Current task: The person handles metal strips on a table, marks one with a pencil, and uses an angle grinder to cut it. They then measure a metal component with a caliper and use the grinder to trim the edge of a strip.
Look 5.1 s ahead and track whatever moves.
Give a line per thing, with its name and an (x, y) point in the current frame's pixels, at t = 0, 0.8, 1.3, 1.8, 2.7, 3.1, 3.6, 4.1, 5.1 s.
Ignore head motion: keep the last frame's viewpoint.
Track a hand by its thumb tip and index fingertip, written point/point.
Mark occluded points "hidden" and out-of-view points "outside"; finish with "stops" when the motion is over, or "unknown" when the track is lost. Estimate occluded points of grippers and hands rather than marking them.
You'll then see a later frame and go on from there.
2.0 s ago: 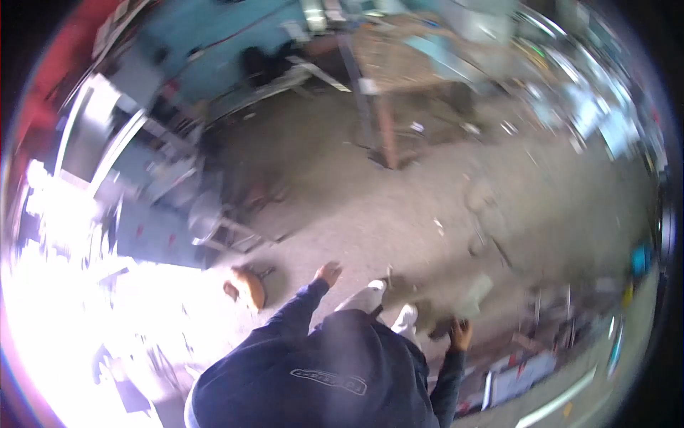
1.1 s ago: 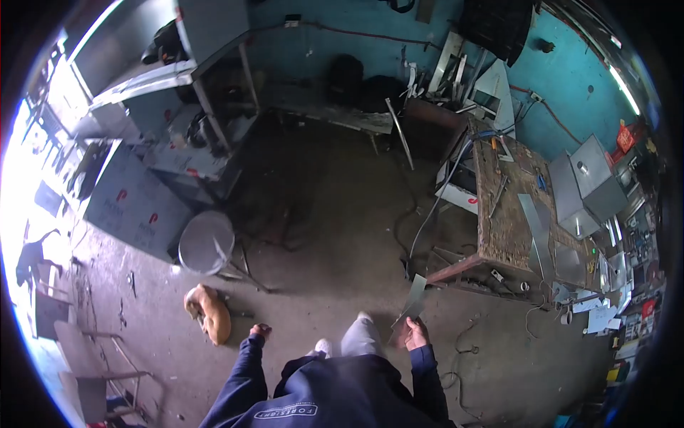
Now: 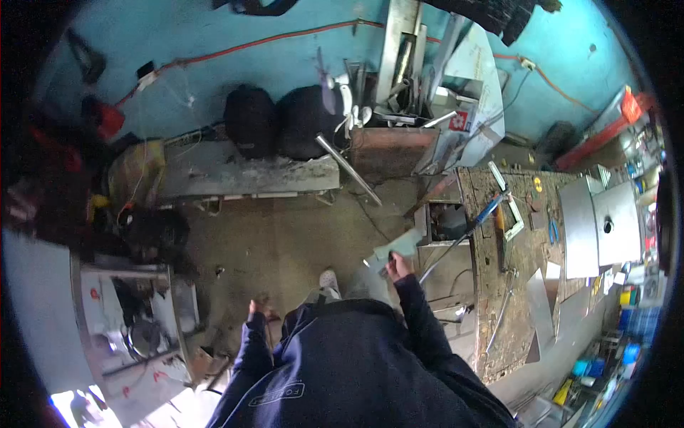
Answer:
long rectangular steel sheet: (540, 306) (540, 306) (540, 306) (540, 306) (540, 306) (539, 316) (535, 357) (527, 403) outside
wide steel sheet with angled end: (549, 294) (549, 294) (549, 294) (549, 294) (549, 294) (536, 313) (531, 350) (551, 376) outside
left hand: (252, 291)/(266, 290) (286, 217)/(284, 217) (359, 224)/(358, 219) (426, 372)/(422, 368) (501, 379)/(499, 378) (504, 388)/(498, 379) (513, 373)/(509, 367) (540, 399)/(538, 397) outside
right hand: (393, 247)/(393, 254) (404, 237)/(408, 233) (326, 385)/(333, 383) (309, 416)/(317, 417) (526, 389)/(522, 385) (545, 345)/(535, 342) (528, 384)/(525, 378) outside/(504, 424) outside

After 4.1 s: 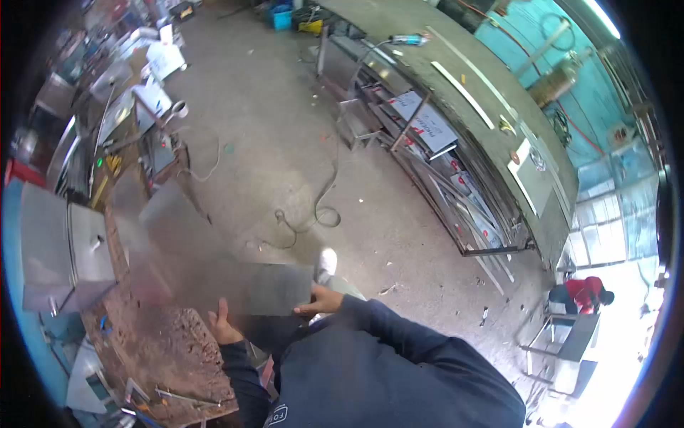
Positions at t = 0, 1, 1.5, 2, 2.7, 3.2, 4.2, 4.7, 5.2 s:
long rectangular steel sheet: (246, 287) (551, 197) (538, 209) (530, 146) (501, 121) (474, 111) (453, 97) stops
wide steel sheet with angled end: (195, 257) (532, 216) (531, 234) (533, 223) stops
left hand: (219, 297)/(224, 291) (541, 201)/(534, 196) (469, 130)/(465, 135) (500, 89)/(498, 99) (467, 66)/(463, 68) (473, 79)/(470, 80) (465, 204)/(461, 211) (356, 271)/(349, 276) (331, 305)/(335, 302)
right hand: (294, 307)/(297, 304) (528, 244)/(527, 243) (532, 254)/(528, 253) (550, 213)/(547, 215) (525, 175)/(521, 175) (485, 145)/(478, 151) (323, 187)/(325, 192) (307, 160)/(303, 161) (301, 175)/(301, 173)

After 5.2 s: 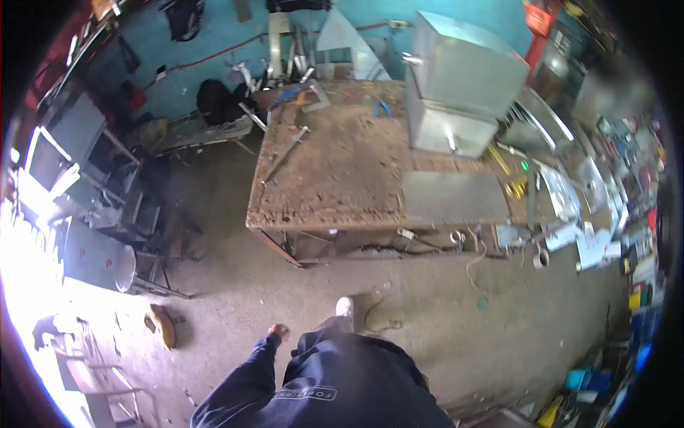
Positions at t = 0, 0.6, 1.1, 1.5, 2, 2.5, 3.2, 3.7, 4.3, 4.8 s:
left hand: (289, 327)/(289, 331) (310, 298)/(309, 296) (405, 359)/(405, 361) (453, 356)/(451, 359) (510, 335)/(509, 331) (440, 419)/(439, 418) (465, 321)/(459, 322) (470, 310)/(464, 312) (477, 347)/(474, 348) (451, 365)/(448, 365)
right hand: (411, 372)/(414, 371) (414, 214)/(410, 209) (370, 197)/(358, 194) (396, 316)/(385, 319) (464, 392)/(457, 398) (476, 279)/(468, 274) (515, 210)/(508, 206) (544, 186)/(541, 184) (499, 200)/(493, 192) (450, 261)/(440, 254)

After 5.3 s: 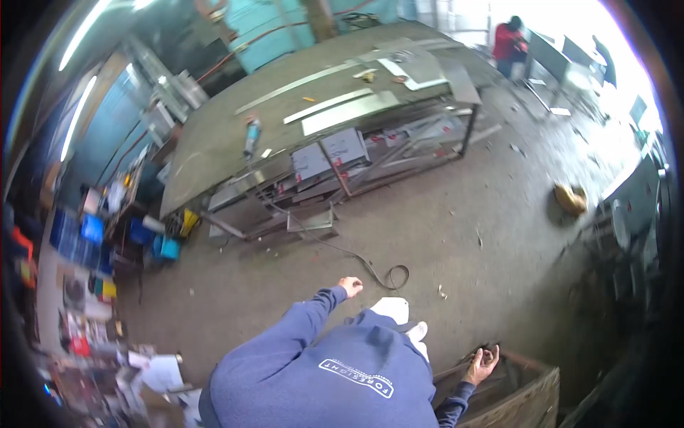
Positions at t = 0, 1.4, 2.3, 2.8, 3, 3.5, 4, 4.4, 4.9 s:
metal rod caliper gauge with thumbscrews: outside outside outside outside outside outside (517, 369) (548, 170) (505, 112)
left hand: (361, 284)/(359, 281) (430, 172)/(420, 172) (523, 237)/(520, 244) (543, 382)/(533, 384) (542, 414)/(543, 415) outside (514, 373)/(510, 370) (536, 164)/(535, 164) (501, 118)/(494, 115)
right hand: (480, 347)/(497, 343) (415, 157)/(412, 174) (504, 228)/(502, 239) (468, 202)/(462, 209) (485, 205)/(478, 210) (552, 217)/(546, 220) (551, 207)/(545, 211) (548, 173)/(543, 175) (517, 113)/(514, 118)

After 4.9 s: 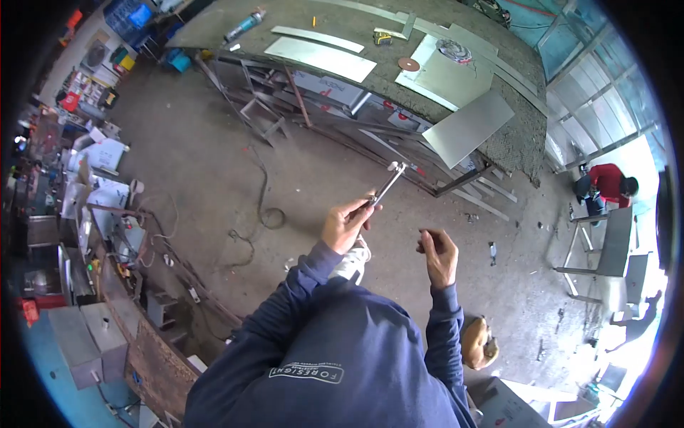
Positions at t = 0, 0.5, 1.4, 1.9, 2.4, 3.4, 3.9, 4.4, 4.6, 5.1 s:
long rectangular steel sheet: (321, 59) (321, 59) (321, 59) (321, 59) (321, 59) (314, 62) (297, 69) stops
metal rod caliper gauge with thumbscrews: (369, 205) (325, 128) (358, 104) (360, 111) (337, 117) (273, 68) (257, 65) (243, 54) (242, 48) (227, 62)
left hand: (371, 207)/(373, 194) (337, 130)/(336, 109) (363, 110)/(365, 95) (373, 115)/(373, 103) (350, 123)/(352, 105) (272, 59)/(275, 66) (251, 59)/(255, 64) (244, 53)/(251, 58) (249, 50)/(256, 55) (238, 57)/(236, 63)
right hand: (424, 230)/(420, 229) (349, 128)/(347, 144) (369, 110)/(370, 127) (399, 100)/(392, 118) (384, 105)/(376, 126) (338, 82)/(336, 55) (316, 77)/(311, 55) (272, 31)/(267, 27) (259, 33)/(253, 35) (249, 47)/(247, 49)

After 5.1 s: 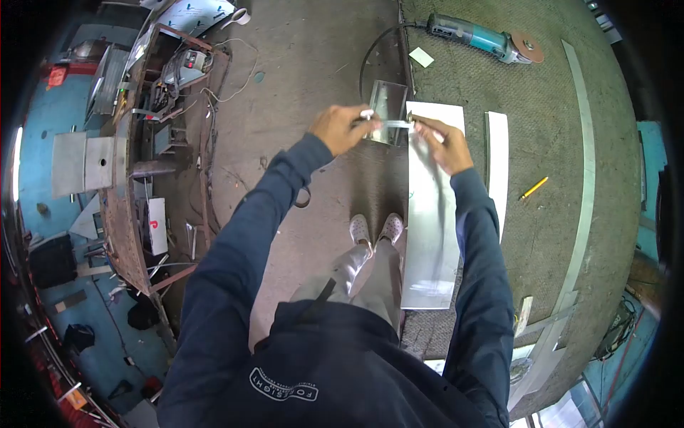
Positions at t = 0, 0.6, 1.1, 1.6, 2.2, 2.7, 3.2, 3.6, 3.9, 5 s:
metal rod caliper gauge with thumbscrews: (344, 125) (352, 99) (354, 101) (356, 104) (334, 130) (328, 146) (344, 109) (345, 102) (344, 102) (338, 111)
left hand: (379, 123)/(373, 119) (380, 97)/(377, 98) (381, 100)/(383, 95) (379, 100)/(380, 101) (358, 128)/(359, 133) (351, 144)/(351, 147) (368, 110)/(365, 107) (372, 104)/(365, 98) (374, 104)/(366, 96) (366, 107)/(359, 103)
right hand: (416, 126)/(414, 115) (415, 97)/(416, 90) (413, 100)/(415, 93) (413, 100)/(413, 91) (406, 115)/(401, 108) (400, 139)/(394, 129) (407, 148)/(425, 115) (409, 149)/(426, 115) unknown

